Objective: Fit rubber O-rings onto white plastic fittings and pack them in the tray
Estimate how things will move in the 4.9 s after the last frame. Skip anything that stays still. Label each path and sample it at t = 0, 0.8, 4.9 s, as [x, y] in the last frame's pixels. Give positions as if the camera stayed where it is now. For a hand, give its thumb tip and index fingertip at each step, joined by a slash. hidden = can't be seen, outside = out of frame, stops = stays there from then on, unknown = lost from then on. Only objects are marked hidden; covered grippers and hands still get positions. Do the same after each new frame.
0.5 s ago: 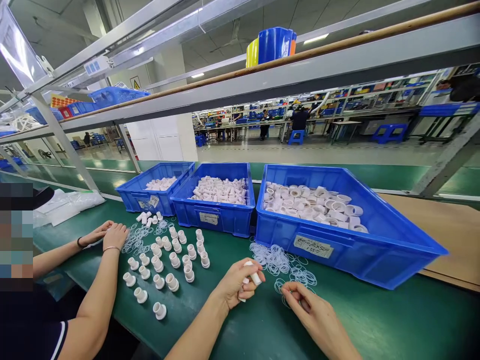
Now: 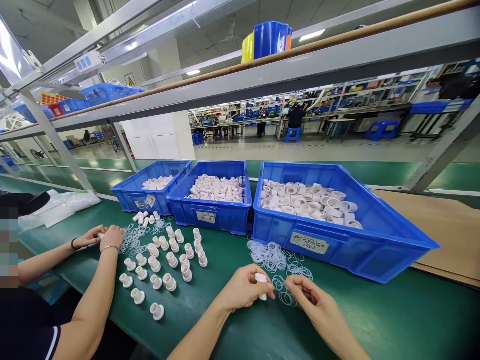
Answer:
white plastic fitting: [262, 286] [274, 294] [284, 291]
left hand: [278, 288]/[269, 283] [284, 305]/[282, 290] [284, 285]/[287, 291]
right hand: [287, 283]/[287, 289] [288, 288]/[287, 294] [282, 298]/[278, 297]

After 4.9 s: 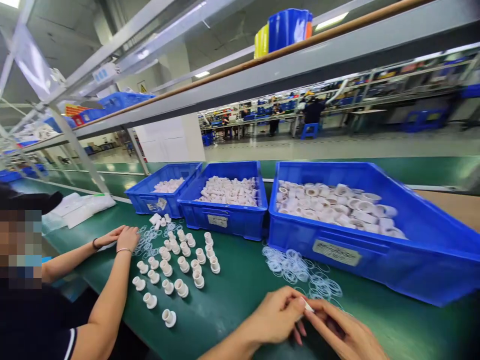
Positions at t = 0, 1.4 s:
left hand: [308, 301]/[311, 306] [315, 315]/[311, 305]
right hand: [305, 315]/[300, 313] [312, 311]/[315, 328]

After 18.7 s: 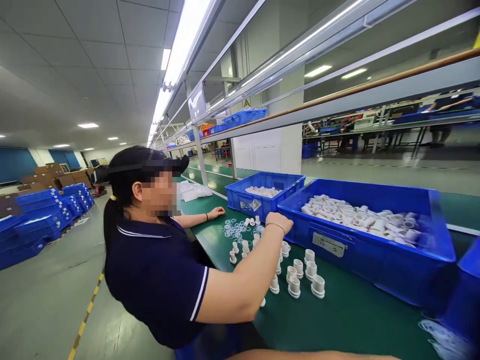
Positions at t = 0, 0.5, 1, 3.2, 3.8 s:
white plastic fitting: hidden hidden outside [292, 309] [292, 309]

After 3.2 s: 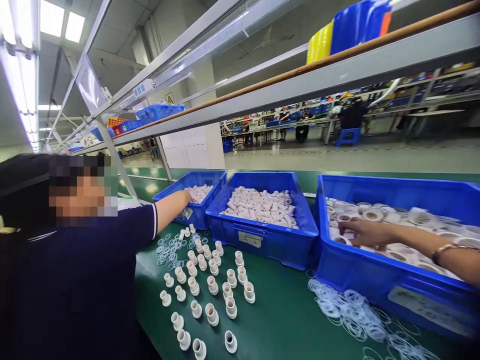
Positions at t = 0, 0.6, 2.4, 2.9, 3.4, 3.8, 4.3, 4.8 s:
handful of white plastic collars: hidden [382, 274] outside outside outside outside outside outside
white oval plastic collar: hidden hidden outside [248, 284] [245, 296] [284, 356] outside outside
white plastic fitting: [249, 292] [249, 292] [249, 292] [249, 292] [249, 296] [289, 351] [293, 358] outside
white oval plastic collar: hidden hidden hidden hidden hidden hidden [259, 325] [245, 281]

